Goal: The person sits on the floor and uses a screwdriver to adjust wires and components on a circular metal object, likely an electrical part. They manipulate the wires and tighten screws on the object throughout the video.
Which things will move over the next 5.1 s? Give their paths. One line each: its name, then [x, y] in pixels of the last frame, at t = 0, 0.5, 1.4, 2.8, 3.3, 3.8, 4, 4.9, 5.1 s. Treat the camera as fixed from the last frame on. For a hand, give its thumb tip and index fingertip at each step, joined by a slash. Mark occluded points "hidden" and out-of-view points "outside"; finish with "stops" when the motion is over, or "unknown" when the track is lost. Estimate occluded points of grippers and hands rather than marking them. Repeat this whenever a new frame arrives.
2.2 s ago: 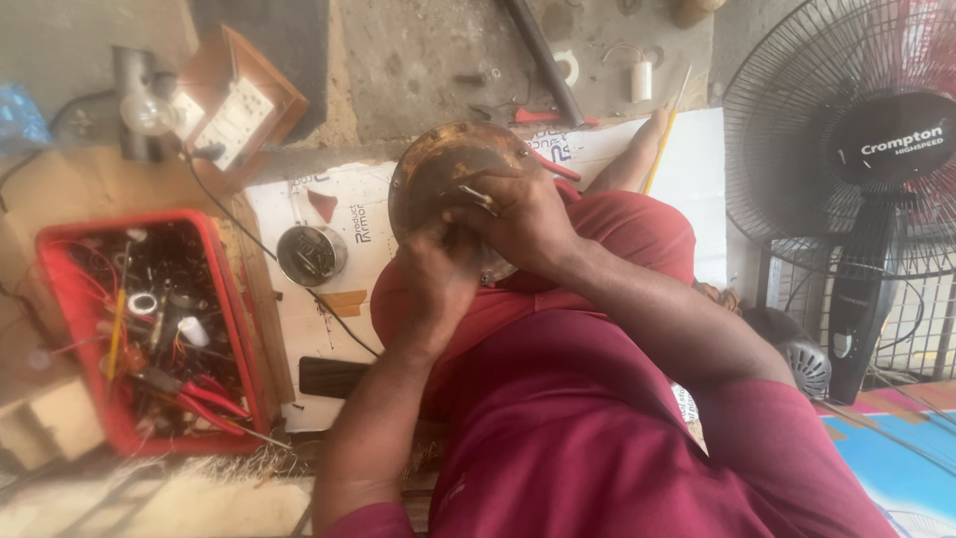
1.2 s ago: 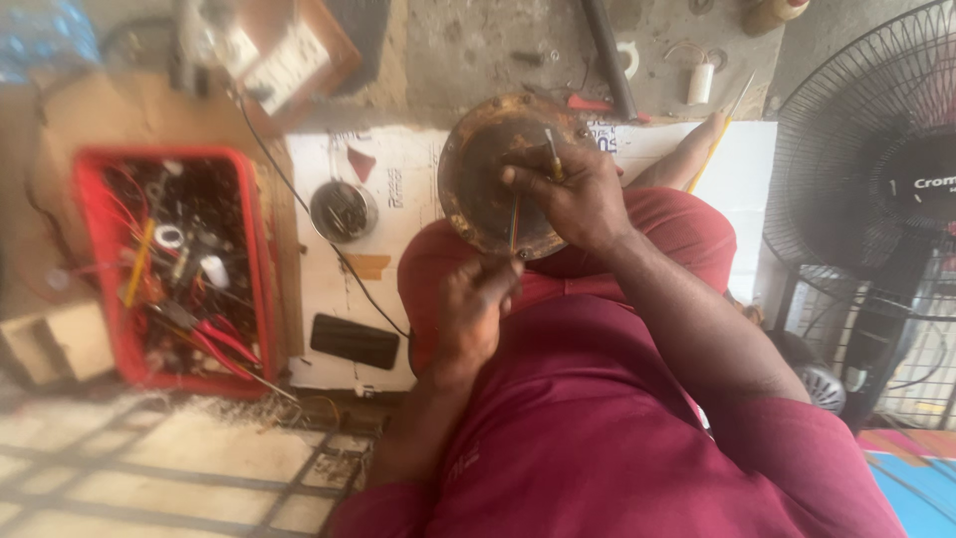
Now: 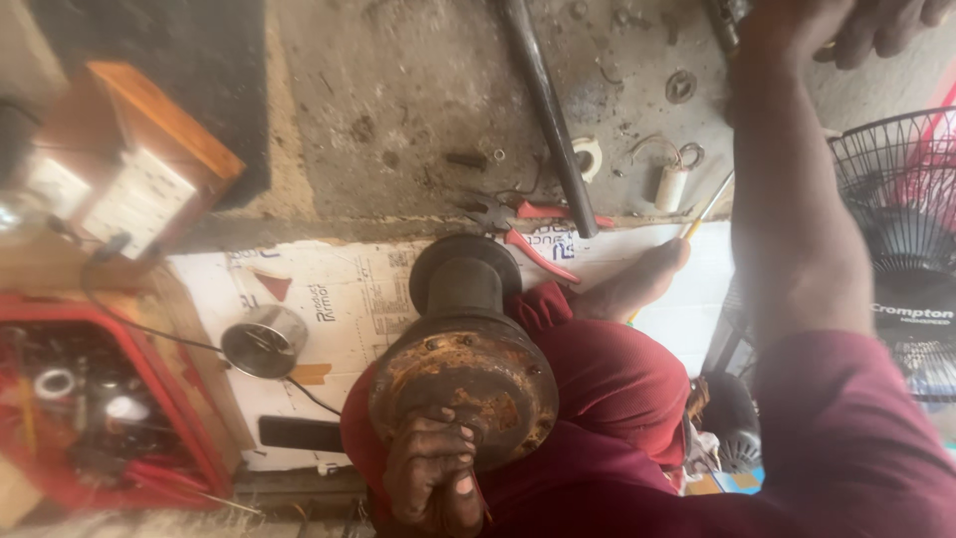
rusty round fan motor: [463, 392] [487, 397] [482, 428] [482, 400] [478, 402] [477, 400] [476, 402] outside outside
small yellow-handled screwdriver: [787, 100] [811, 98] [671, 180] [669, 100] [708, 76] [740, 62] [756, 55] [654, 516] [623, 501]
cream plastic capacitor bracket with terminals: hidden [796, 81] [522, 438] [521, 417] [518, 418] [517, 417] [520, 408] outside [543, 511]
short brass-coloured metal rod: hidden hidden [739, 56] [656, 164] [686, 146] stops
left hand: [458, 467]/[461, 460] [482, 463]/[485, 455] [520, 458]/[499, 443] [527, 436]/[506, 429] [519, 437]/[504, 444] [520, 430]/[508, 439] [519, 434]/[501, 429] outside outside

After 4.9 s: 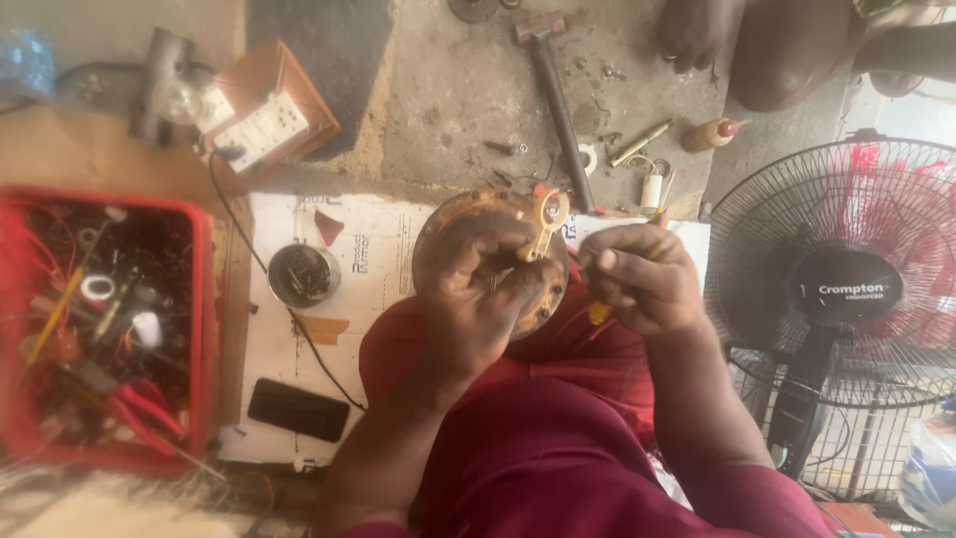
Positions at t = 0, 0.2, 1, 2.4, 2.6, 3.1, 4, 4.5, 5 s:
small yellow-handled screwdriver: [630, 266] [606, 270] [608, 264] [673, 294] [618, 316] [567, 262] [553, 257] [565, 253] [537, 255]
cream plastic capacitor bracket with terminals: [547, 221] [546, 219] [556, 243] [646, 258] [591, 270] [525, 265] [516, 261] [514, 257] [517, 253]
left hand: [544, 262]/[527, 238] [549, 263]/[526, 241] [561, 278]/[553, 229] [519, 265]/[516, 240] [520, 260]/[519, 238] [517, 268]/[518, 237] [503, 275]/[499, 267] [508, 275]/[502, 264] [505, 270]/[500, 260]
right hand: [605, 257]/[591, 252] [576, 258]/[561, 246] [580, 241]/[568, 233] [647, 269]/[651, 255] [590, 280]/[590, 262] [520, 276]/[521, 250] [517, 270]/[525, 233] [518, 261]/[534, 243] [527, 259]/[519, 266]

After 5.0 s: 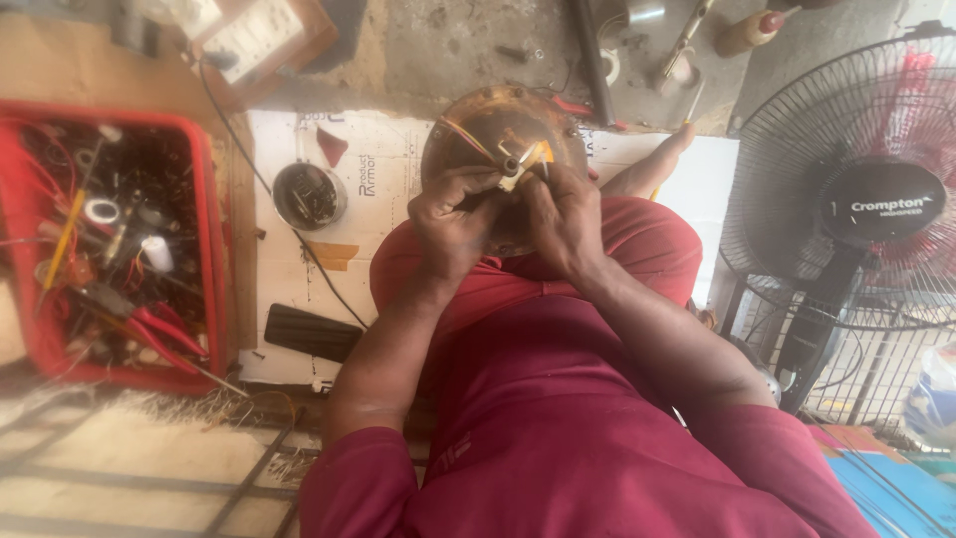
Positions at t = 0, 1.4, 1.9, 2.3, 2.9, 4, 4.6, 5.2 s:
small yellow-handled screwdriver: [541, 172] [559, 210] [550, 199] [551, 198] [553, 202] [546, 207] [548, 202] [542, 211]
left hand: [505, 188]/[499, 175] [529, 165]/[510, 141] [526, 165]/[511, 157] [526, 164]/[511, 156] [519, 166]/[510, 153] [523, 166]/[508, 159] [526, 169]/[506, 163] [524, 170]/[510, 156]
right hand: [529, 176]/[521, 186] [565, 232]/[564, 209] [569, 212]/[563, 203] [565, 207]/[559, 203] [558, 211]/[557, 201] [562, 203]/[553, 218] [558, 215]/[562, 201] [546, 226]/[551, 208]

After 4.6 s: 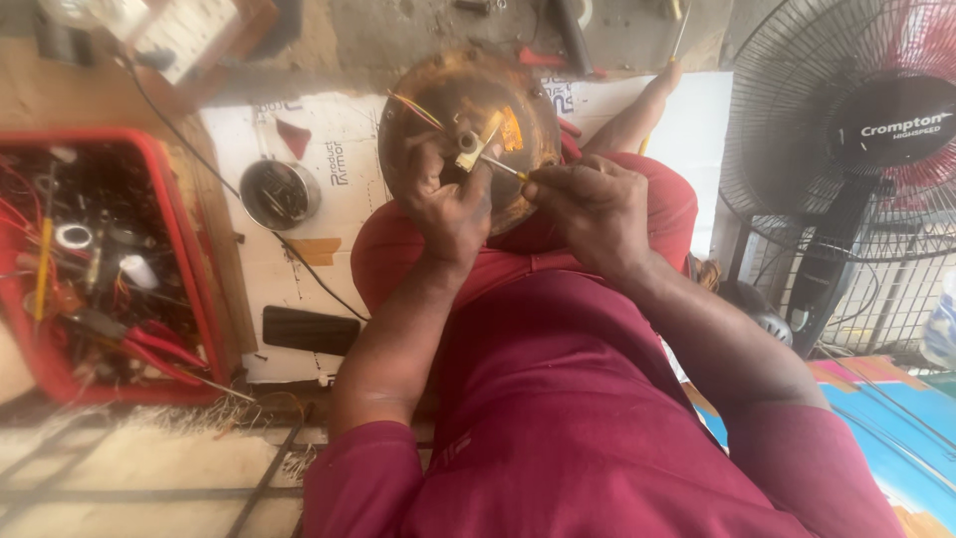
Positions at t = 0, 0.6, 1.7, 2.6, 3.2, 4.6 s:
rusty round fan motor: [469, 142] [471, 158] [474, 148] [470, 143] [468, 141] [433, 113]
small yellow-handled screwdriver: [523, 176] [518, 186] [533, 183] [525, 169] [524, 170] outside
cream plastic capacitor bracket with terminals: [476, 146] [475, 156] [481, 148] [476, 143] [476, 142] [458, 125]
left hand: [494, 143]/[470, 140] [494, 144]/[475, 131] [489, 145]/[477, 134] [485, 132]/[478, 116] [482, 138]/[476, 125] [469, 146]/[435, 119]
right hand: [534, 189]/[538, 173] [524, 202]/[527, 182] [544, 174]/[540, 185] [534, 188]/[537, 165] [537, 182]/[540, 158] outside

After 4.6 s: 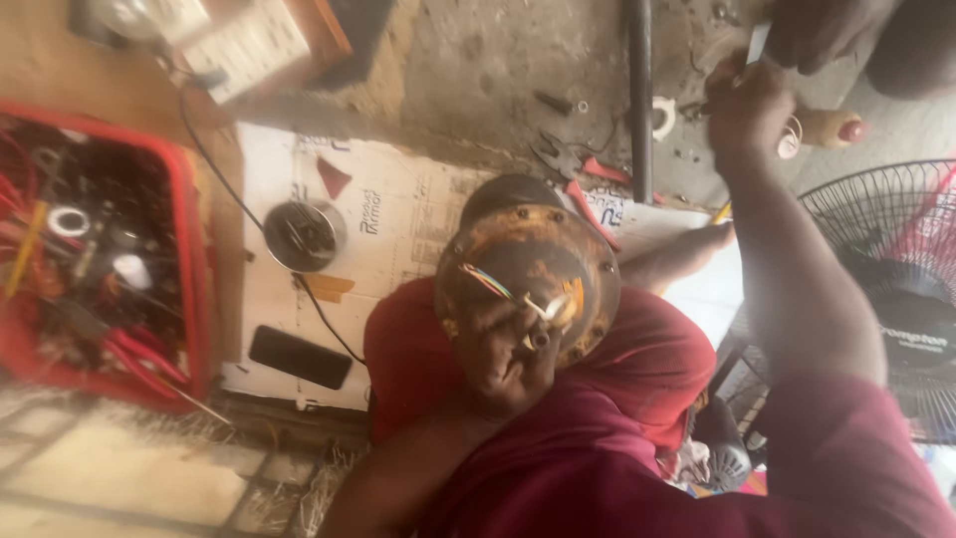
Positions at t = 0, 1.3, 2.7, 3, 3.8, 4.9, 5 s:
rusty round fan motor: [527, 291] [521, 331] [535, 327] [535, 327] [548, 321] [551, 333] [550, 335]
small yellow-handled screwdriver: [742, 90] [593, 255] [604, 312] [605, 298] [672, 323] [687, 312] [686, 311]
cream plastic capacitor bracket with terminals: [550, 311] [543, 340] [525, 344] [529, 317] hidden hidden hidden
silver cylindrical capacitor: [757, 45] [561, 325] [520, 407] [520, 357] hidden hidden hidden
left hand: [552, 324]/[532, 311] [550, 353]/[518, 341] [522, 376]/[501, 327] [535, 337]/[511, 285] [603, 318]/[612, 320] [603, 318]/[609, 320] [612, 321]/[610, 319]
right hand: [734, 57]/[733, 75] [563, 286]/[566, 270] [572, 330]/[567, 323] [575, 321]/[581, 317] [646, 310]/[633, 330] [642, 291]/[640, 313] [642, 292]/[636, 312]

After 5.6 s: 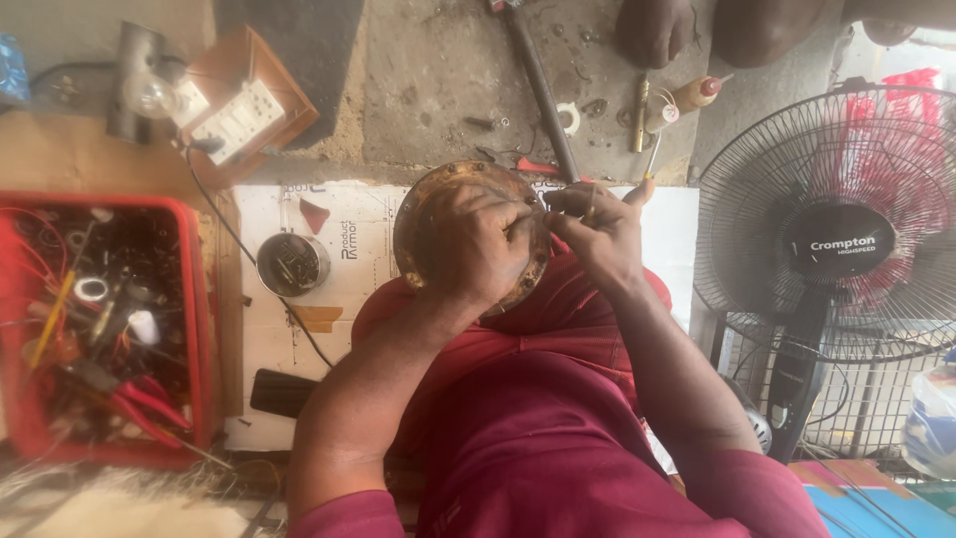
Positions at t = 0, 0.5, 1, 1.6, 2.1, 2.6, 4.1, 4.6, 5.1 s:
rusty round fan motor: [471, 236] [471, 238] [468, 234] [468, 235] [472, 233] [494, 229] [483, 219] stops
small yellow-handled screwdriver: [589, 214] [581, 211] [592, 211] [585, 214] [580, 217] [556, 209] [533, 261] [532, 258] [526, 259]
left hand: [531, 217]/[528, 211] [529, 219]/[528, 215] [524, 218]/[525, 213] [527, 216]/[528, 213] [522, 217]/[526, 213] [527, 233]/[530, 222] [473, 260]/[463, 261] [481, 255]/[467, 259] [475, 252]/[465, 257]
right hand: [556, 217]/[551, 210] [544, 211]/[543, 213] [565, 207]/[547, 220] [554, 209]/[541, 222] [546, 217]/[533, 219] [539, 229]/[534, 221] [548, 280]/[540, 260] [544, 275]/[538, 256] [535, 266]/[531, 265]

